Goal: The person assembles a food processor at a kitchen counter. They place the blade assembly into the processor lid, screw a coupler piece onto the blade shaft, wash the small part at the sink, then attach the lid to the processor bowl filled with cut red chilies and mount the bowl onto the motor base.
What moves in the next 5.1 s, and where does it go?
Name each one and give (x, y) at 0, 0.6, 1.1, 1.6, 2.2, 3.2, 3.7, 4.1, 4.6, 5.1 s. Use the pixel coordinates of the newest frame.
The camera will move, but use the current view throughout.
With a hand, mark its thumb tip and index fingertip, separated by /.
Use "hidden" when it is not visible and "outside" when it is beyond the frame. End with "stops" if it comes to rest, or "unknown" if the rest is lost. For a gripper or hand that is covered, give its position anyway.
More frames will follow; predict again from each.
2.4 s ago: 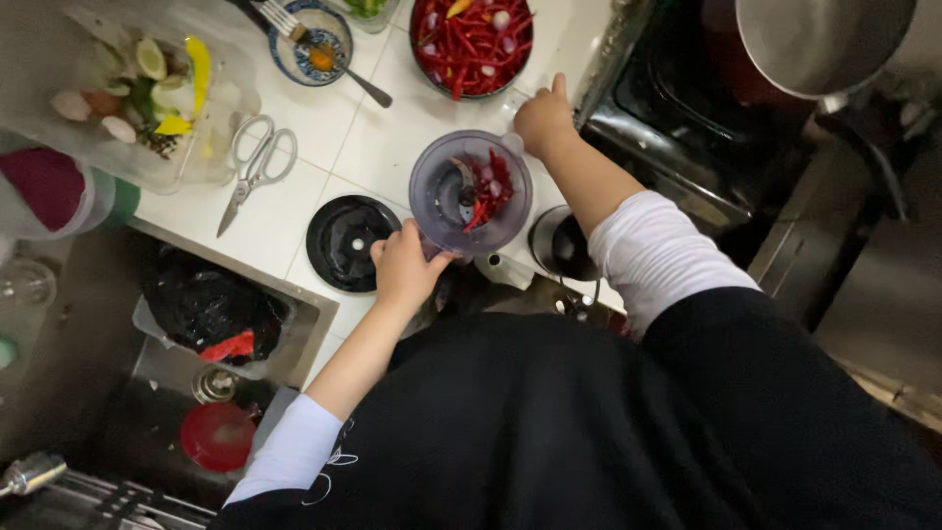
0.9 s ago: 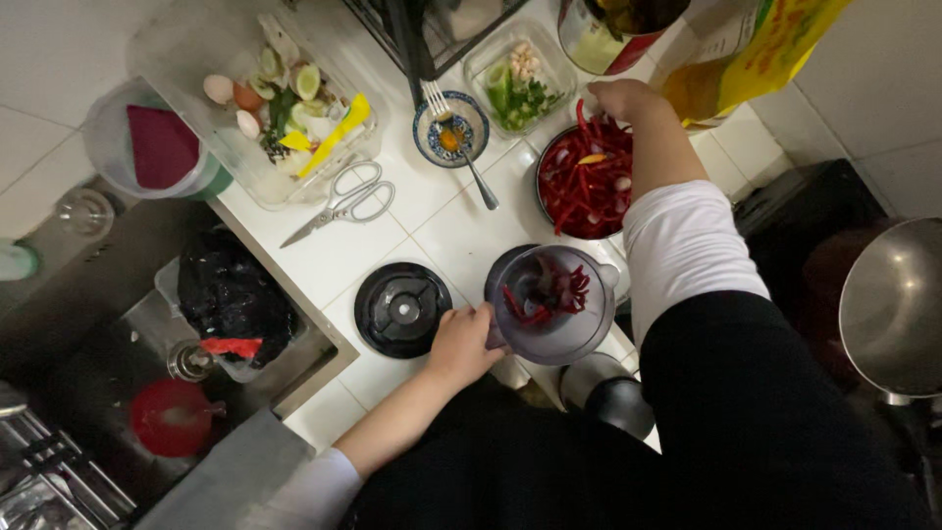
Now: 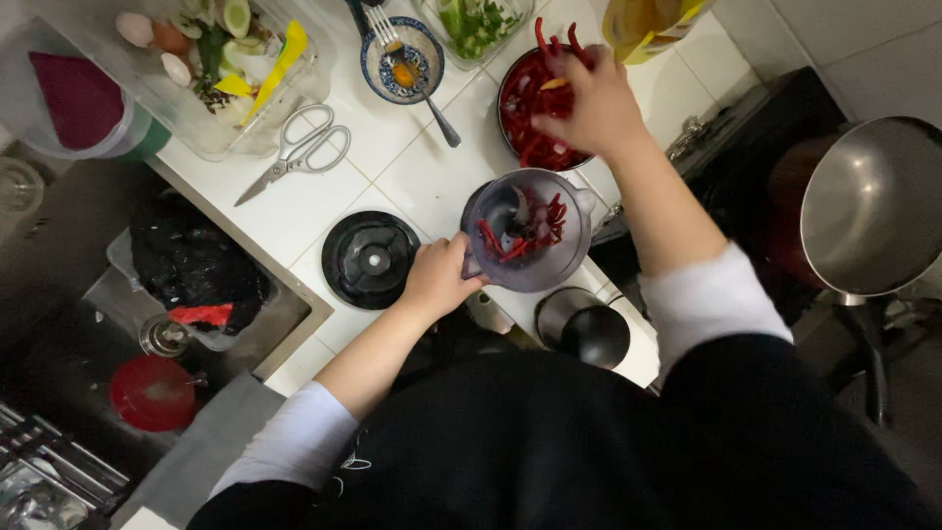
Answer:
clear purple processor bowl: (527, 230) (520, 234) (524, 237) (527, 239) (524, 242) (520, 246) (524, 249) (522, 253) (518, 260) (513, 273)
handful of red chilies: (559, 47) (554, 57) (576, 62) (610, 56) (550, 212) hidden hidden hidden hidden hidden
handful of red and orange chilies: hidden hidden hidden hidden hidden (581, 102) (585, 175) (508, 222) stops
right hand: (538, 123)/(553, 60) (539, 101)/(530, 68) (569, 80)/(571, 60) (607, 63)/(619, 46) (563, 223)/(565, 201) (573, 124)/(572, 87) (573, 192)/(571, 166) (569, 250)/(558, 224) (534, 246)/(532, 227) (533, 240)/(538, 239)

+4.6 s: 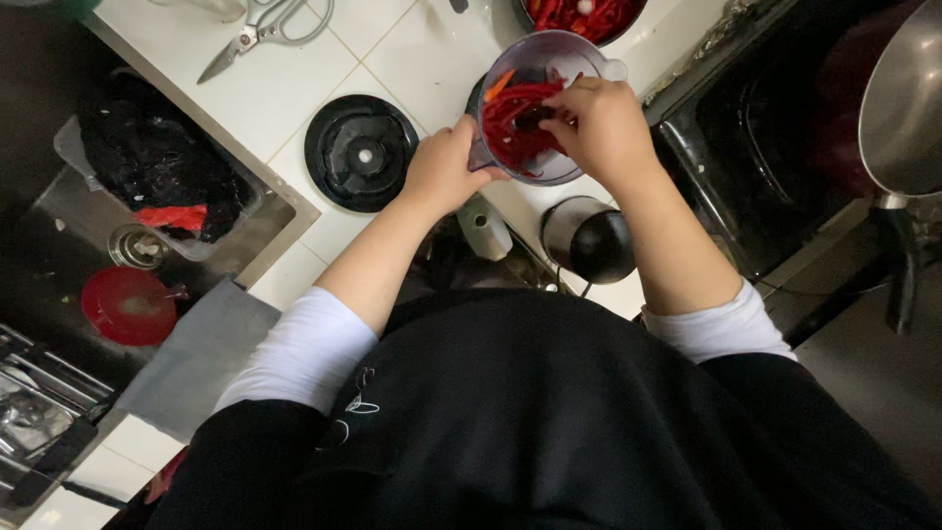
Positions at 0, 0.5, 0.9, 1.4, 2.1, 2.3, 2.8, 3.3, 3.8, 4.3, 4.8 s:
clear purple processor bowl: (545, 107) (537, 124) (486, 152) stops
round black processor lid: (362, 153) (362, 153) (362, 153) (341, 128) (496, 254) (531, 281) (519, 253) (489, 160) (499, 205) (537, 183) (470, 176)
left hand: (506, 178)/(474, 135) (507, 180)/(474, 130) (348, 175)/(300, 170) (316, 177)/(295, 182) (386, 360)/(366, 387) (406, 397)/(407, 430) (394, 312)/(379, 315) (426, 219)/(415, 182) (448, 246)/(447, 210) (444, 209)/(435, 145) (417, 228)/(439, 190)
right hand: (548, 130)/(548, 106) (548, 121)/(555, 119) (558, 151)/(576, 137) (508, 210)/(511, 192) (436, 316)/(460, 254) (462, 308)/(503, 230) (443, 285)/(513, 215) (476, 210)/(499, 181) (475, 239)/(501, 193) (519, 219)/(528, 177) (480, 227)/(548, 220)

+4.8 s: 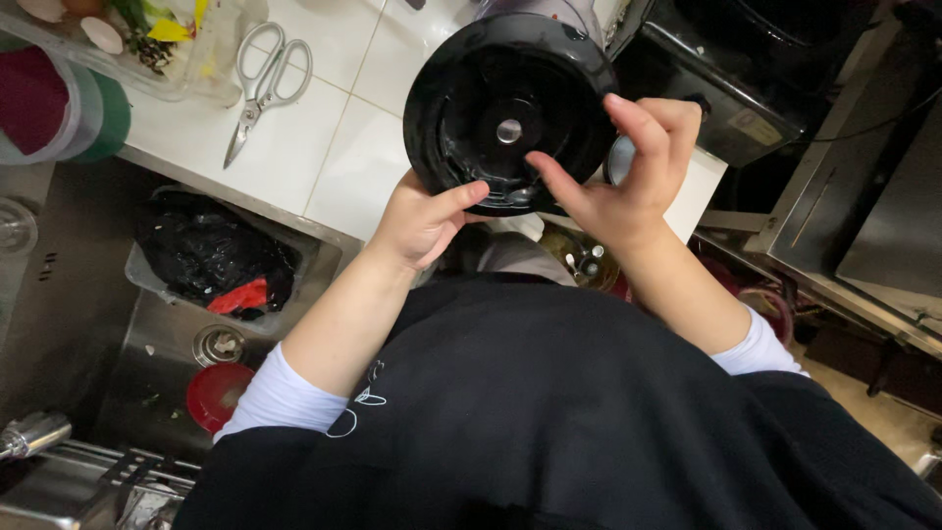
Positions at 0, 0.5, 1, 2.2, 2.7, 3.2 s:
clear purple processor bowl: (548, 10) (548, 10) (548, 10) (503, 102) (506, 105) (507, 110)
round black processor lid: (511, 115) (514, 198) (693, 97) (525, 76) (520, 83) (517, 88)
left hand: (478, 187)/(483, 148) (493, 183)/(498, 171) (476, 134)/(445, 103) (500, 170)/(505, 164) (506, 174)/(492, 157) (477, 152)/(477, 146)
right hand: (539, 155)/(609, 100) (509, 218)/(516, 166) (699, 88)/(688, 66) (505, 91)/(528, 54) (506, 110)/(504, 62) (495, 101)/(512, 54)

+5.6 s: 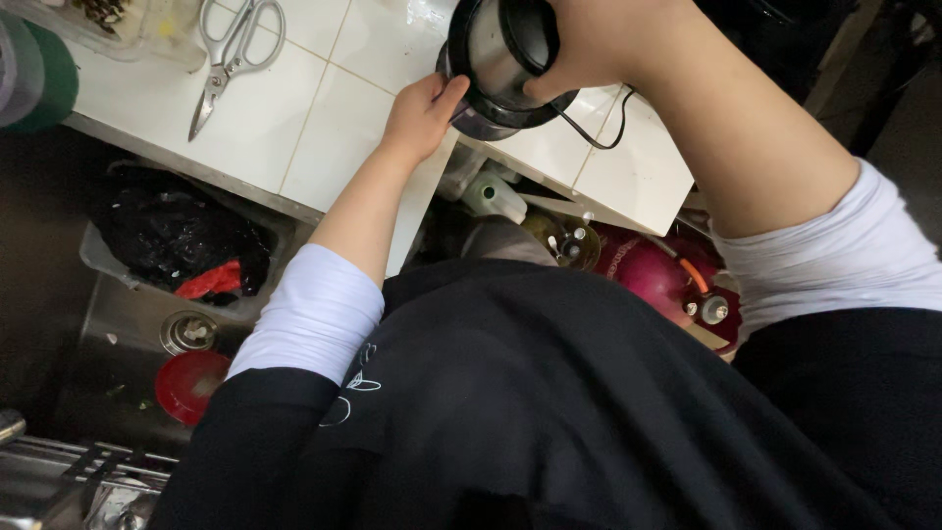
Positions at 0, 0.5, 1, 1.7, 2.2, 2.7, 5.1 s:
steel and black motor unit: hidden hidden hidden (532, 39) (529, 47) (531, 43) (526, 64)
left hand: (464, 82)/(457, 101) (474, 91)/(455, 99) (507, 123)/outside (546, 110)/outside (537, 112)/outside (538, 114)/outside (485, 36)/outside

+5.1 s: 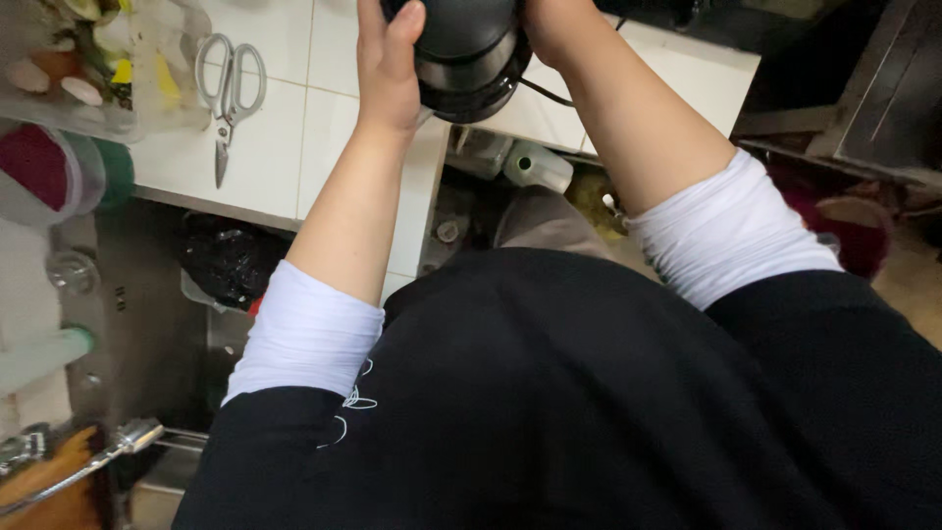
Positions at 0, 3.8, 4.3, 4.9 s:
steel and black motor unit: (461, 32) outside outside (254, 14)
left hand: (409, 16)/outside outside outside (266, 159)/(173, 42)

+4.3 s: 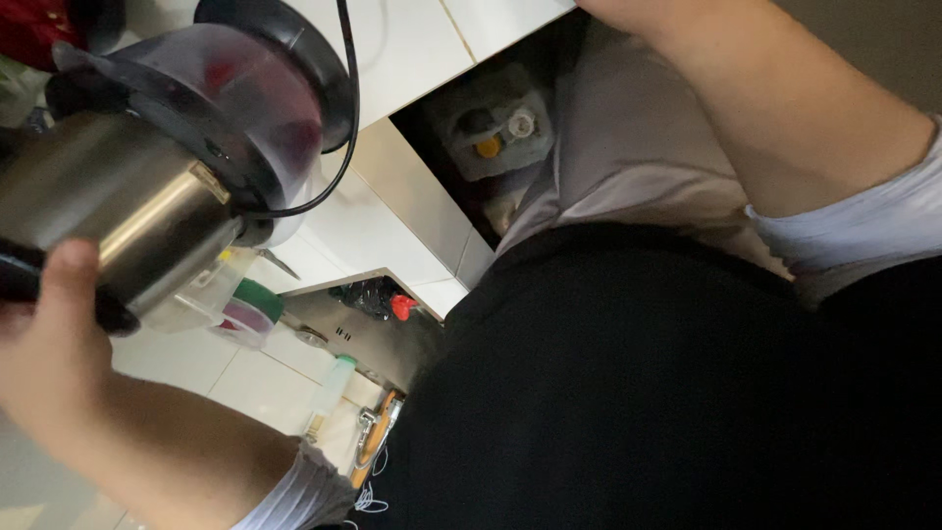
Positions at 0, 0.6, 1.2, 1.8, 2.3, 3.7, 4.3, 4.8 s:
steel and black motor unit: (110, 218) (82, 353) (279, 311) (301, 299) (298, 298) (345, 222) outside (370, 15)
left hand: (94, 251)/(33, 232) (165, 439)/(57, 437) (254, 415)/(201, 340) (255, 408)/(209, 313) (250, 410)/(210, 310) (373, 316)/(246, 244) (470, 73)/outside (185, 146)/(80, 105)

